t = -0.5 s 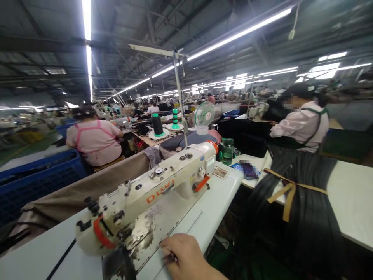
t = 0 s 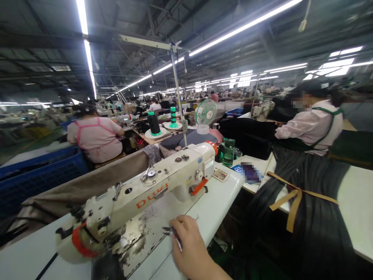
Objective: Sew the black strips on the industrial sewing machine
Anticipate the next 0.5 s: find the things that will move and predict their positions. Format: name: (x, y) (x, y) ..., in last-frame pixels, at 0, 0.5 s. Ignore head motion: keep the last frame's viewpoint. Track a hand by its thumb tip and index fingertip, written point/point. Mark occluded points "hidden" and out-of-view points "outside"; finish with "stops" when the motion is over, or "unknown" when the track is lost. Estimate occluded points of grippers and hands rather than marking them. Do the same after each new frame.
right hand: (180, 237)/(172, 224) (170, 272)/outside

